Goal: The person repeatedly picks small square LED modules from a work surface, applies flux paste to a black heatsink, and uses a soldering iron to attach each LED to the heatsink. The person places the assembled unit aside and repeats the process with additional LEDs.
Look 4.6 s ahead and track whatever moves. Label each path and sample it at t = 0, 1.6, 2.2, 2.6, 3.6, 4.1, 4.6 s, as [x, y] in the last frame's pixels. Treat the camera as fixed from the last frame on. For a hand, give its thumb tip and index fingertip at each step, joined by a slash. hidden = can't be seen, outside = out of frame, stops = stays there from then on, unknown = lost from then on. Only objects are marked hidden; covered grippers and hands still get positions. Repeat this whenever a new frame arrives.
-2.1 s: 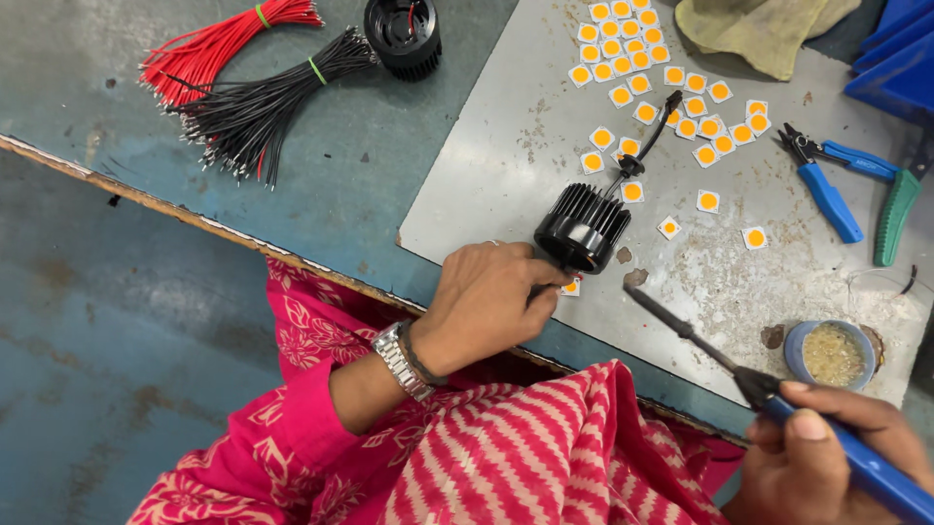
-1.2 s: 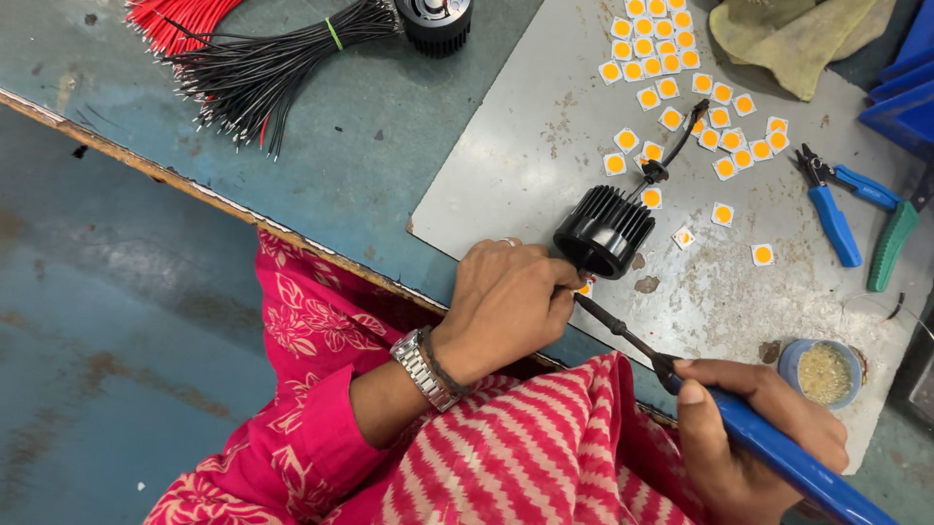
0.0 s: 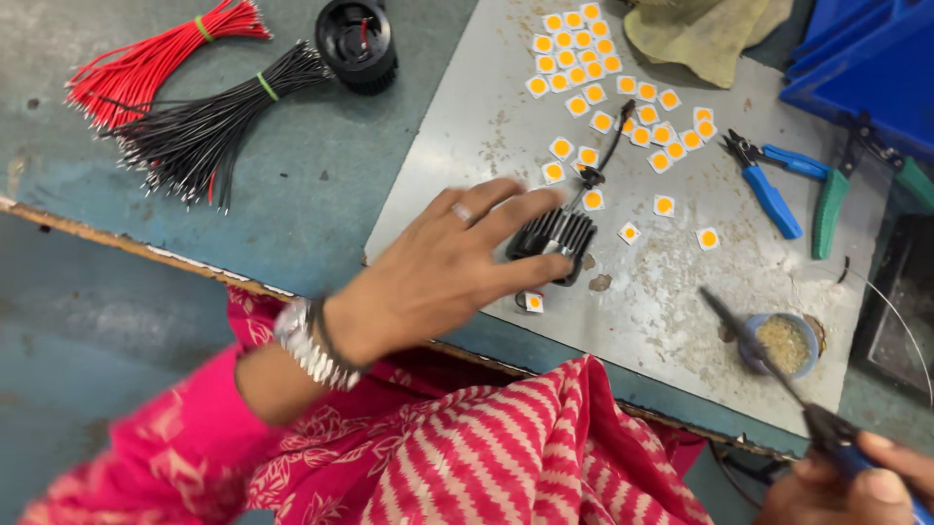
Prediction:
blue-handled soldering iron: [832, 435] outside hidden hidden [737, 352] [555, 235] [512, 176]
black finned heatsink with cable: [553, 245] outside hidden hidden hidden hidden hidden
black finned heatsink with cable: [356, 44] [356, 44] [356, 44] [367, 42] [351, 181] [406, 209] [447, 230]
left hand: [504, 270]/[553, 263] outside outside [360, 69]/[349, 47] [351, 155]/[349, 159] [411, 242]/[394, 185] [456, 267]/[440, 203]
right hand: [856, 427]/[808, 429] outside unknown

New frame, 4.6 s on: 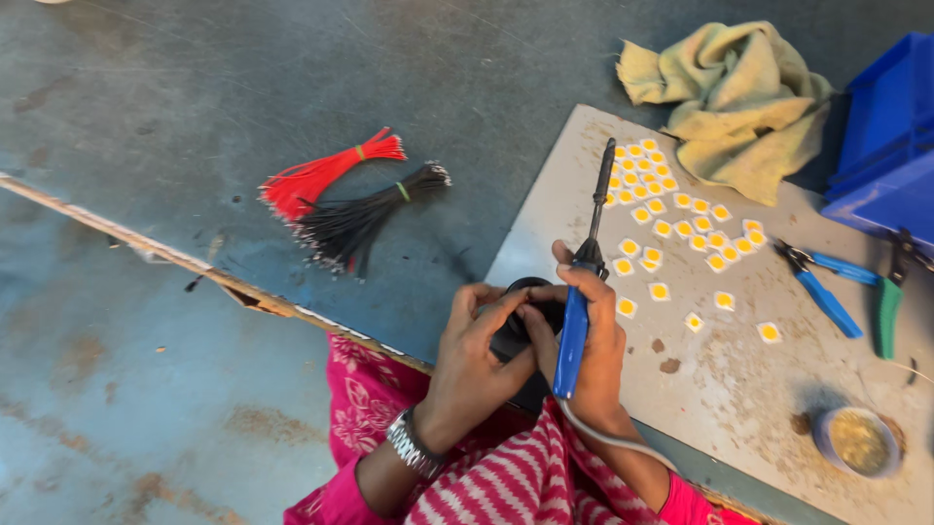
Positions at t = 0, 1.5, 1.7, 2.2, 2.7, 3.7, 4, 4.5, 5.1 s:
blue-handled soldering iron: [587, 271] [751, 318] [743, 319] [741, 359] outside [786, 349] [756, 340] [747, 341] [743, 340]
black finned heatsink with cable: [528, 314] [587, 404] [590, 405] [608, 387] [571, 388] [629, 392] [633, 390] stops
small blue tub of flux paste: [857, 440] [857, 440] [857, 440] [857, 440] [832, 451] [695, 400] [679, 393] [672, 391] [668, 390]
square white and yellow LED module: [693, 322] [693, 322] [686, 337] [674, 369] stops
left hand: [532, 347]/[522, 290] [599, 396]/[596, 387] [603, 396]/[600, 386] [616, 370]/[615, 362] [599, 381]/[598, 371] [627, 391]/[627, 376] stops
right hand: [527, 311]/[567, 275] [687, 351]/[732, 323] [681, 349]/[718, 321] [679, 392]/[725, 366] [788, 474]/[915, 489] [690, 453]/[763, 367] [674, 443]/[730, 360] [666, 439]/[719, 361] [661, 437]/[713, 357]

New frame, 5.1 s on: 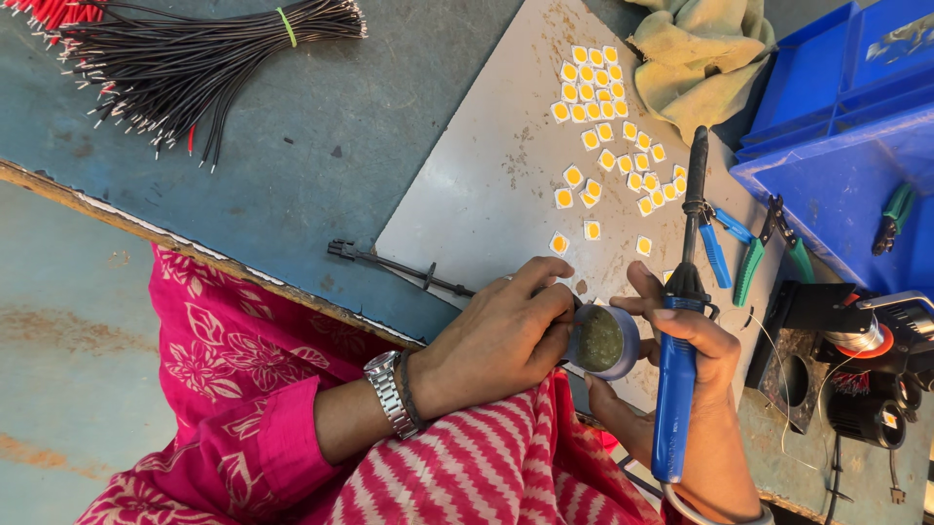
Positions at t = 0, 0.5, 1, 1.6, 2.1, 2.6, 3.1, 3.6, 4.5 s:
blue-handled soldering iron: [683, 299] [695, 298] [685, 304] [681, 306] [722, 316] [700, 319] [727, 320] [756, 351] [734, 415]
black finned heatsink with cable: [555, 324] [555, 322] [552, 327] [551, 329] [556, 334] [550, 333] [550, 335] [552, 319] [516, 279]
small blue tub of flux paste: [603, 340] [609, 340] [604, 341] [598, 343] [626, 345] [613, 353] [634, 354] [660, 361] [682, 377]
left hand: [564, 335]/[566, 316] [566, 332]/[565, 316] [562, 338]/[556, 322] [563, 335]/[561, 319] [562, 335]/[557, 325] [559, 328]/[562, 319] [557, 330]/[554, 325] [558, 312]/[554, 304] [523, 266]/[520, 260]
right hand: [581, 378]/[660, 317] [586, 380]/[674, 314] [579, 380]/[664, 320] [578, 378]/[663, 325] [604, 386]/[702, 340] [601, 394]/[687, 346] [619, 396]/[726, 342] [638, 391]/[747, 374] [644, 378]/[710, 409]

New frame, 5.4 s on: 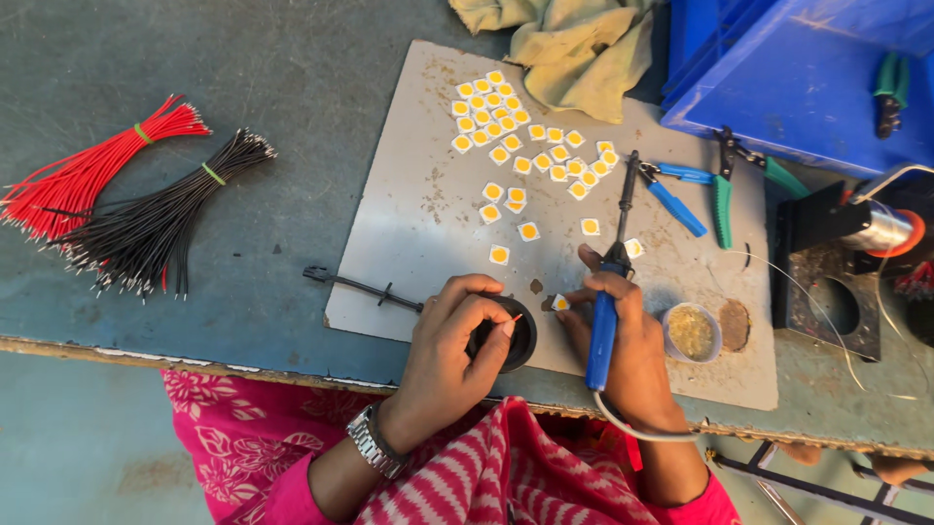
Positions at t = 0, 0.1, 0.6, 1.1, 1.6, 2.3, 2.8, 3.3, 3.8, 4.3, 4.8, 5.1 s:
blue-handled soldering iron: [614, 270] [614, 274] [617, 277] [580, 270] [577, 260] [601, 261] [726, 323] [735, 344] [722, 392] [682, 372] stops
square white and yellow LED module: [560, 303] [561, 304] [548, 314] [534, 312] stops
left hand: [504, 327]/[503, 318] [507, 327]/[504, 318] [511, 327]/[507, 317] [513, 334]/[507, 332] [512, 338]/[505, 339] [513, 329]/[506, 329] [511, 330]/[502, 333] [512, 329]/[515, 323] stops
right hand: [563, 315]/[595, 282] [565, 317]/[594, 288] [561, 337]/[601, 302] [547, 331]/[569, 294] [544, 328]/[569, 280] [551, 327]/[592, 284] [672, 350]/[713, 333] [729, 392]/[767, 340] [740, 395]/[756, 369] [689, 361]/[702, 351] [678, 355]/[690, 338] [686, 357]/[699, 345]

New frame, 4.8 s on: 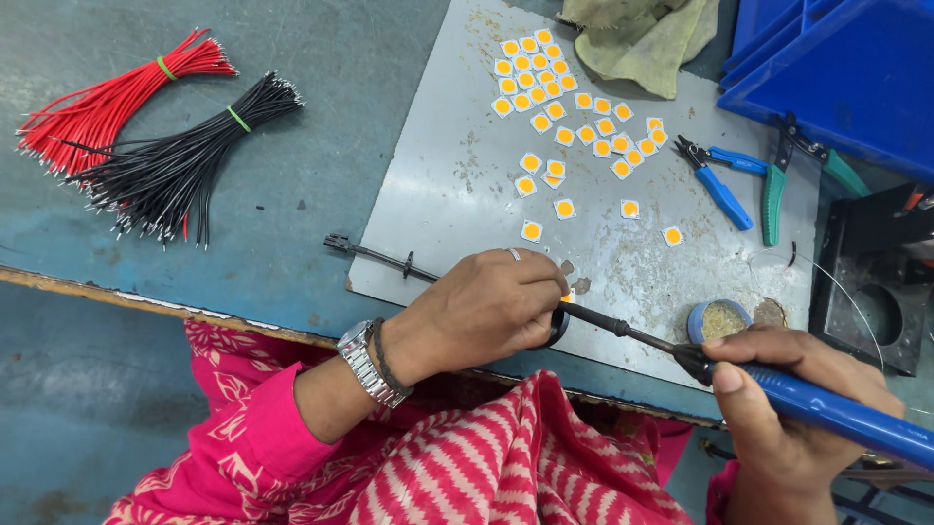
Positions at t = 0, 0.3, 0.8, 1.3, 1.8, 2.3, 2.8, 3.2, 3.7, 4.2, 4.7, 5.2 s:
blue-handled soldering iron: [708, 367] [715, 372] [704, 368] [728, 369] [708, 368] [696, 370] [703, 373] [687, 368] [704, 371] [775, 306] [651, 286] [659, 285]
left hand: [544, 315]/[544, 302] [544, 313]/[542, 303] [544, 313]/[540, 303] [542, 311]/[540, 303] [541, 310]/[541, 302] [538, 313]/[536, 306] [535, 310]/[534, 306] [536, 310]/[531, 307] [537, 311]/[533, 308] [534, 311]/[533, 308] [540, 332]/[540, 294] [510, 371]/[546, 267]
right hand: [716, 359]/[729, 341] [726, 362]/[739, 350] [716, 361]/[728, 341] [734, 361]/[748, 347] [715, 360]/[725, 343] [700, 360]/[712, 343] [710, 362]/[722, 345] [690, 358]/[700, 342] [716, 362]/[726, 345] [765, 345]/[783, 318] [558, 332]/[636, 290] [562, 322]/[648, 289]

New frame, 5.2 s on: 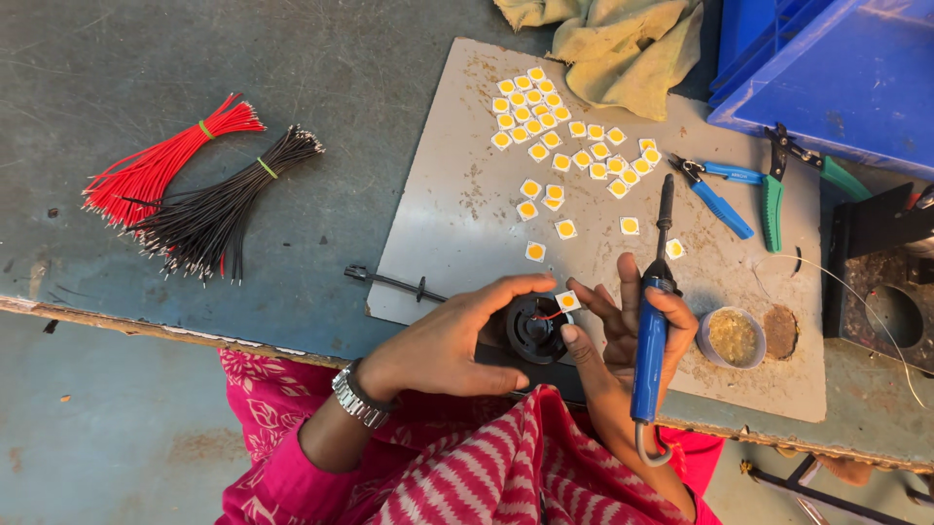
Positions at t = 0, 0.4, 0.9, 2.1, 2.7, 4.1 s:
blue-handled soldering iron: [657, 292] [656, 276] [620, 250] [600, 281] [575, 258] [602, 267]
square white and yellow LED module: [568, 302] [544, 288] [539, 290] [532, 322] stops
left hand: [519, 381]/[547, 281] [543, 377]/[539, 286] [535, 371]/[513, 289] [516, 342]/[524, 328] [524, 350]/[528, 333] [524, 342]/[519, 331]
right hand: [569, 334]/[646, 296] [570, 327]/[643, 284] [558, 305]/[615, 262] [536, 336]/[580, 307] [552, 335]/[562, 279] [551, 333]/[589, 278]

